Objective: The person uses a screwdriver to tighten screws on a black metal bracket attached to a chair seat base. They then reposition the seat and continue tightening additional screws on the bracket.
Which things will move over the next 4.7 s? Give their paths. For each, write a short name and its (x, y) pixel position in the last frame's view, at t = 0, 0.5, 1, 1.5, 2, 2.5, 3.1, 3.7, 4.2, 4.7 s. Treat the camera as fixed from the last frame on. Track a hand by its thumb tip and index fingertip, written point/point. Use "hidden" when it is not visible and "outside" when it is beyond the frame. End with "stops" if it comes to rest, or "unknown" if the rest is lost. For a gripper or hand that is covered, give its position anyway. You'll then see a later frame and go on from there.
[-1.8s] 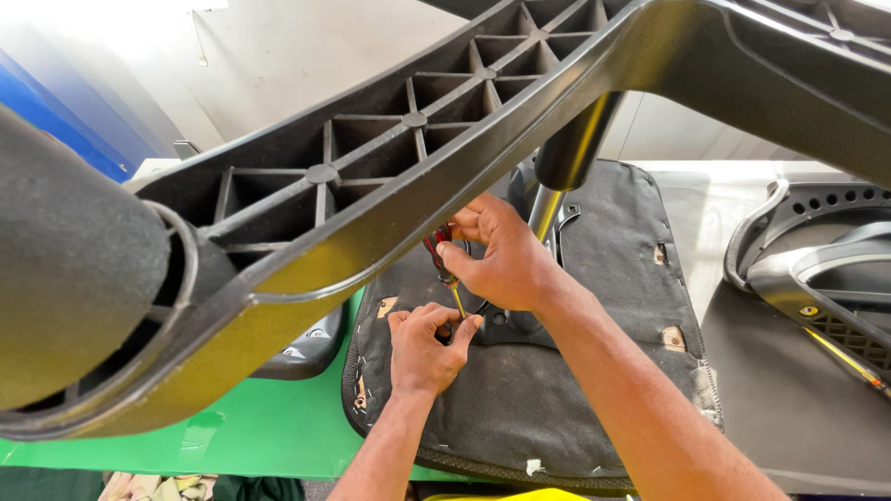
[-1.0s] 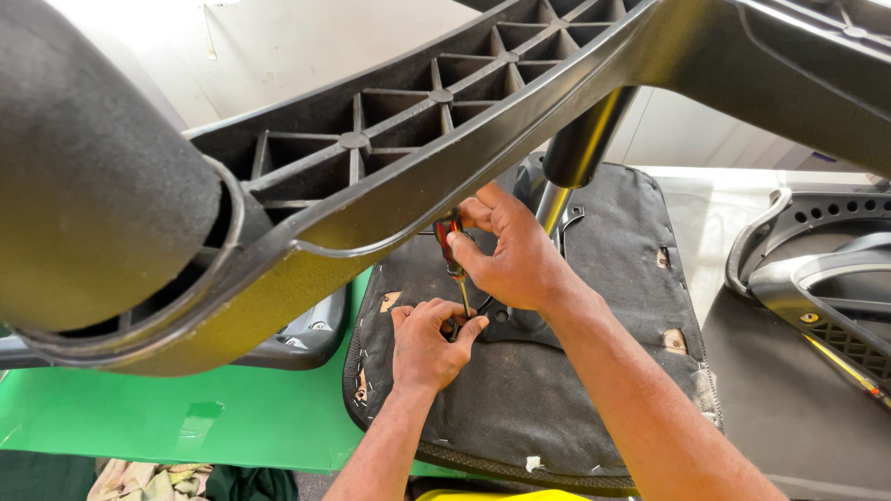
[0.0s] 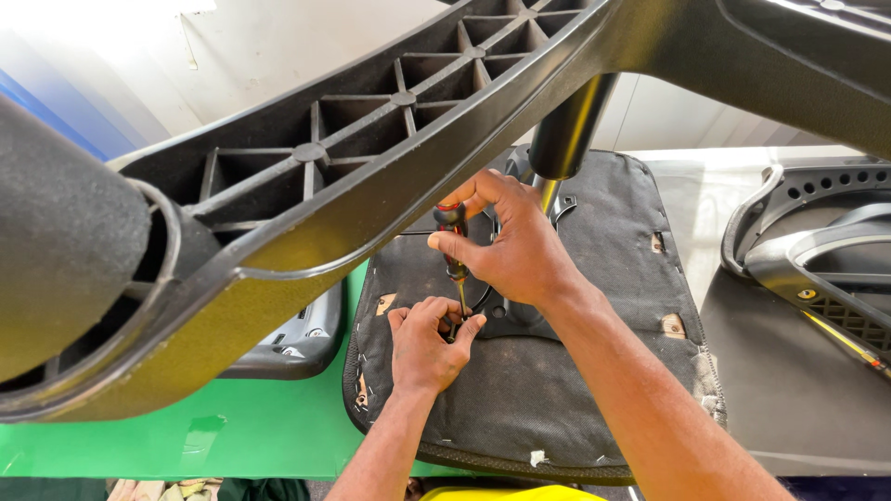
right hand: (437, 241)/(451, 211) (460, 237)/(439, 201) (438, 244)/(450, 206) (451, 244)/(432, 200) (448, 252)/(432, 214) (438, 258)/(447, 217) (446, 252)/(426, 221) (434, 249)/(449, 206) (444, 255)/(424, 212) (436, 242)/(453, 210)

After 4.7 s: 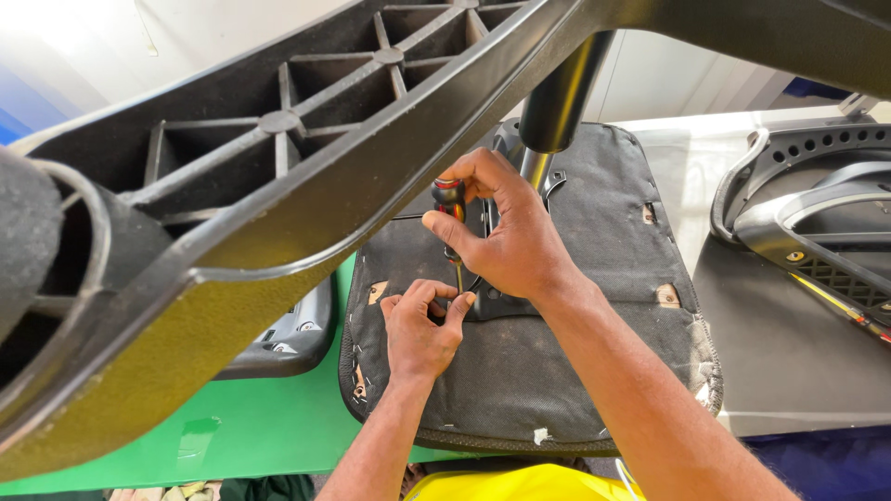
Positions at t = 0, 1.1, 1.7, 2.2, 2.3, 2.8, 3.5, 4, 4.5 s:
right hand: (428, 220)/(444, 185) (436, 229)/(420, 186) (420, 234)/(435, 189) (442, 230)/(434, 187) (441, 227)/(438, 183) (452, 234)/(458, 173) (432, 244)/(437, 180) (451, 239)/(429, 186) (450, 243)/(430, 178)

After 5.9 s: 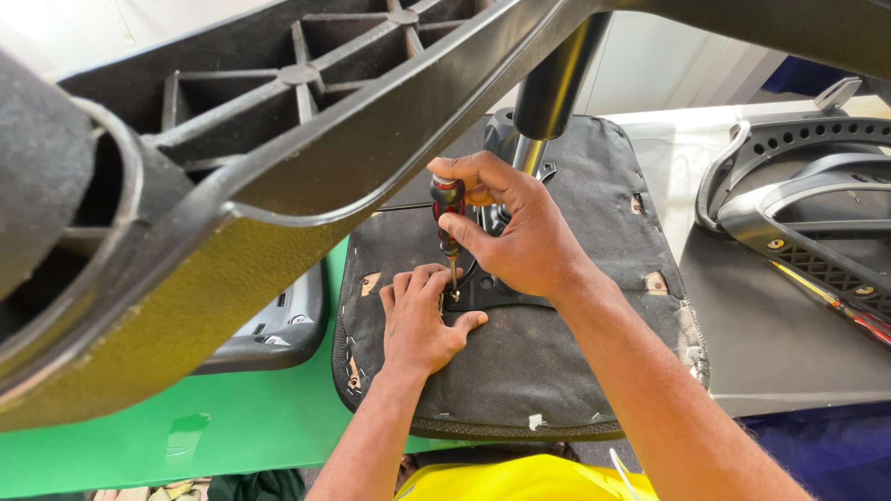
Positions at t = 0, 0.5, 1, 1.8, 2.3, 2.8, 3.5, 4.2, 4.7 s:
left hand: (482, 321)/(458, 277) (477, 307)/(459, 271) (486, 316)/(462, 281) (489, 312)/(454, 293) (489, 314)/(453, 297) (486, 309)/(452, 291) (464, 298)/(455, 288) (470, 300)/(454, 291) (469, 294)/(454, 297)
right hand: (442, 221)/(434, 167) (443, 215)/(441, 180) (440, 215)/(438, 190) (438, 220)/(430, 179) (450, 224)/(440, 181) (454, 224)/(439, 165) (431, 236)/(424, 184) (430, 235)/(413, 183) (452, 226)/(427, 170)

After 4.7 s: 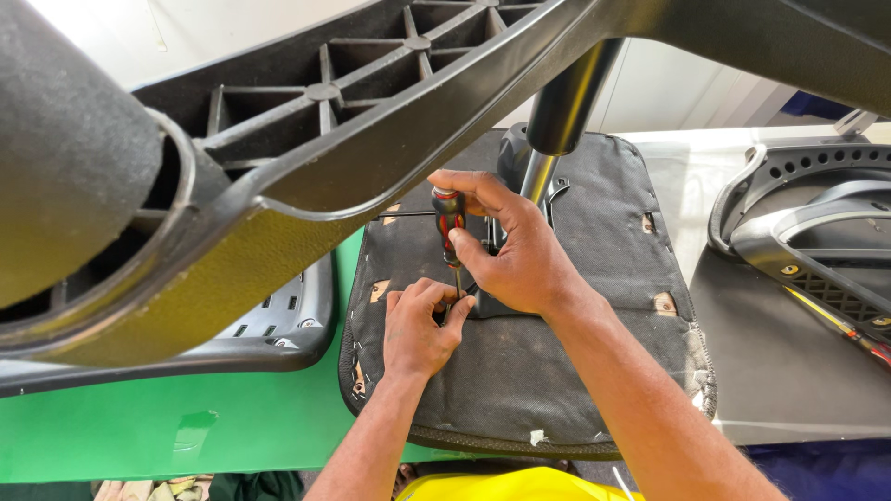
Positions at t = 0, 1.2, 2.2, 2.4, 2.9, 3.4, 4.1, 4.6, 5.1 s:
red and black screwdriver: (451, 237) (451, 236) (450, 236) (459, 238) (453, 237) (458, 236) (470, 235) (457, 237) (459, 236)
right hand: (458, 234)/(436, 179) (460, 231)/(440, 172) (443, 236)/(438, 184) (436, 235)/(450, 180) (461, 232)/(440, 171) (452, 242)/(452, 177) (458, 230)/(471, 173) (464, 236)/(451, 179) (448, 241)/(457, 183)

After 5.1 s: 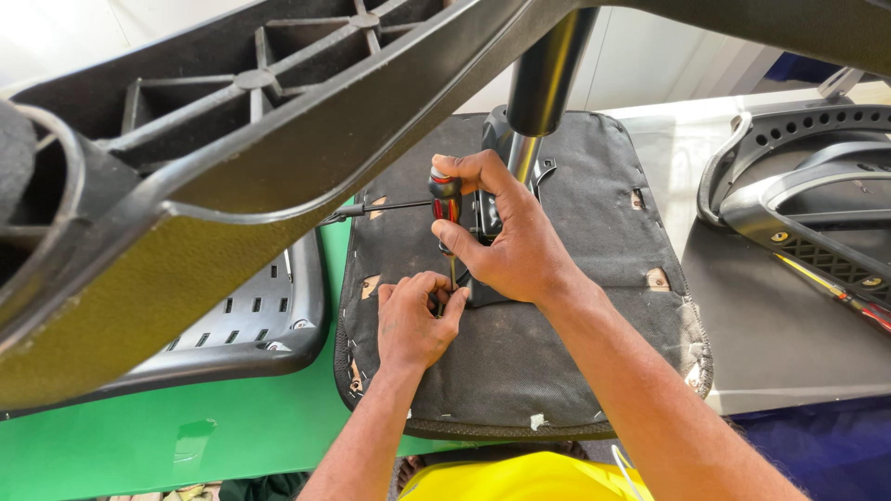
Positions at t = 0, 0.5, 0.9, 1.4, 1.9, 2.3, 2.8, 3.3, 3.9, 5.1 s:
right hand: (435, 230)/(442, 170) (439, 228)/(423, 169) (432, 225)/(445, 170) (447, 217)/(433, 165) (441, 221)/(439, 168) (448, 218)/(432, 169) (447, 219)/(435, 168) (432, 227)/(433, 166) (437, 230)/(431, 176) (450, 225)/(444, 154)

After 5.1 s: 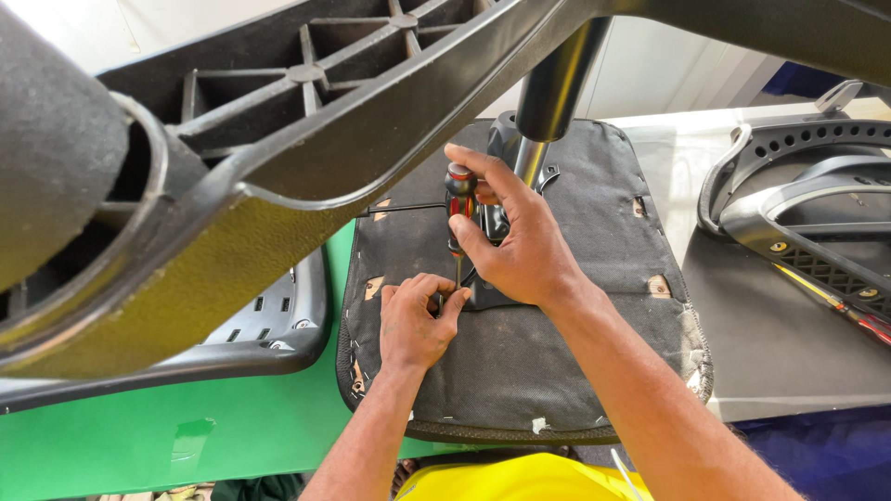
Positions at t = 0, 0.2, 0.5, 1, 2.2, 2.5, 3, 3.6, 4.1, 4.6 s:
right hand: (456, 221)/(452, 151) (463, 213)/(446, 154) (437, 223)/(452, 175) (452, 231)/(446, 173) (442, 227)/(473, 189) (457, 217)/(464, 176) (441, 224)/(463, 174) (463, 218)/(450, 156) (459, 214)/(447, 158) (440, 232)/(445, 178)

